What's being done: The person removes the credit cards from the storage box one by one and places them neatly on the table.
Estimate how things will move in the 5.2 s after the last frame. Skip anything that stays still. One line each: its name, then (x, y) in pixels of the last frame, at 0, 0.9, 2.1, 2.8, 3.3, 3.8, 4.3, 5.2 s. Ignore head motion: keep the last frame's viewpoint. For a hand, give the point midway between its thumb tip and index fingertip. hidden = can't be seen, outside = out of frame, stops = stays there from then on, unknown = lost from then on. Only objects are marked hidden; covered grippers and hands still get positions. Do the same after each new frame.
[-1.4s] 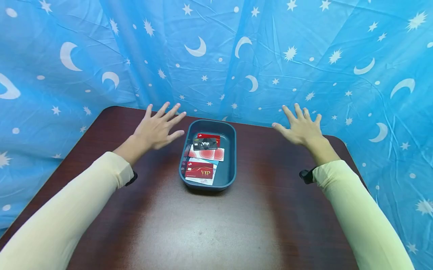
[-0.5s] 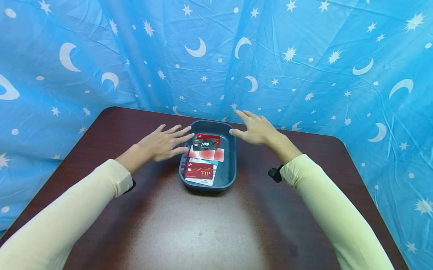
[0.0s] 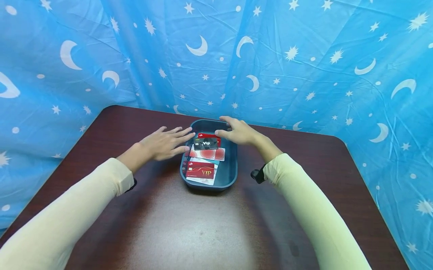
black VIP card: (206, 143) (205, 143) (205, 143) (204, 142) (204, 139) (208, 135) (224, 123) (260, 127)
right hand: (212, 125) (207, 131) (204, 132) (207, 135) (207, 136) (211, 129) (229, 118) (265, 122)

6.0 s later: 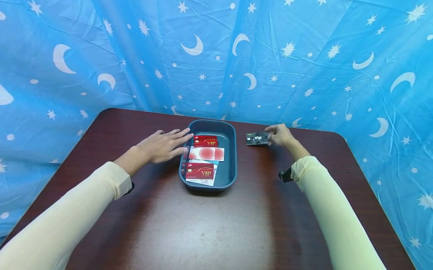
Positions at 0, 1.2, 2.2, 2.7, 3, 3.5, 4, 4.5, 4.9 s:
right hand: (263, 134) (261, 138) (258, 131) (242, 116) (229, 113) (214, 126) (207, 131) (203, 135) (202, 135)

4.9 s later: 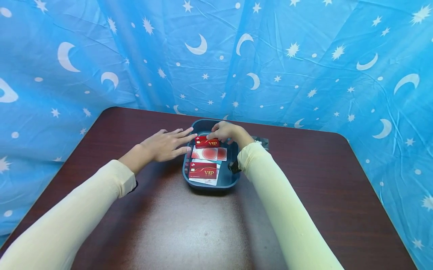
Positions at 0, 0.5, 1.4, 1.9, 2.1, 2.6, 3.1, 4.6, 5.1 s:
red VIP card: (207, 142) (207, 143) (205, 141) (211, 137) (217, 134) (242, 121) (265, 127) (287, 145) (287, 146)
right hand: (205, 135) (206, 133) (207, 136) (212, 131) (219, 127) (245, 115) (267, 121) (289, 141) (288, 143)

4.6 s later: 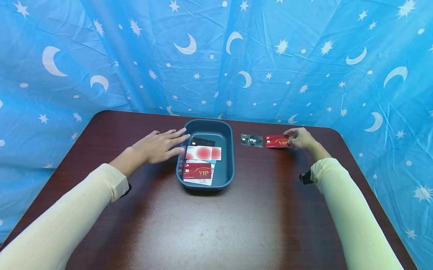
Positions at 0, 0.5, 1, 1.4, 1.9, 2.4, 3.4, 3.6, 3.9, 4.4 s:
right hand: (282, 138) (281, 141) (281, 141) (281, 141) (277, 132) (257, 120) (221, 123) (216, 127) (209, 135) (204, 140)

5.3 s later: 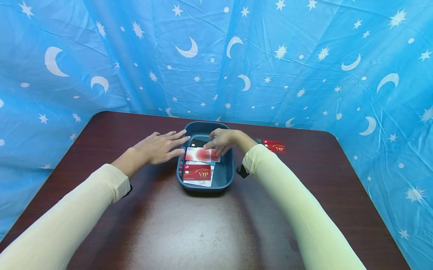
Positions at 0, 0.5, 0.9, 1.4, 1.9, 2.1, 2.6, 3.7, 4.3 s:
white card with red circles: (198, 154) (198, 155) (198, 154) (199, 154) (199, 151) (198, 151) (200, 149) (229, 129) (248, 132)
right hand: (200, 143) (197, 143) (199, 140) (200, 141) (201, 143) (201, 142) (201, 142) (234, 123) (253, 126)

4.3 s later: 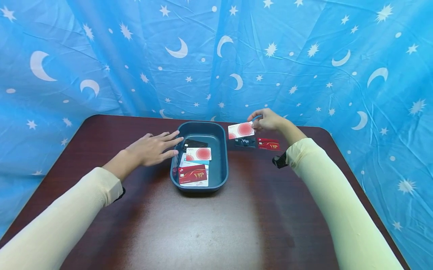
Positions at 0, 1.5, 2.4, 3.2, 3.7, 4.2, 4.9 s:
white card with red circles: (241, 130) (247, 152) (247, 156) stops
right hand: (246, 125) (251, 148) (251, 153) (251, 153) (250, 149) (248, 149) (247, 136)

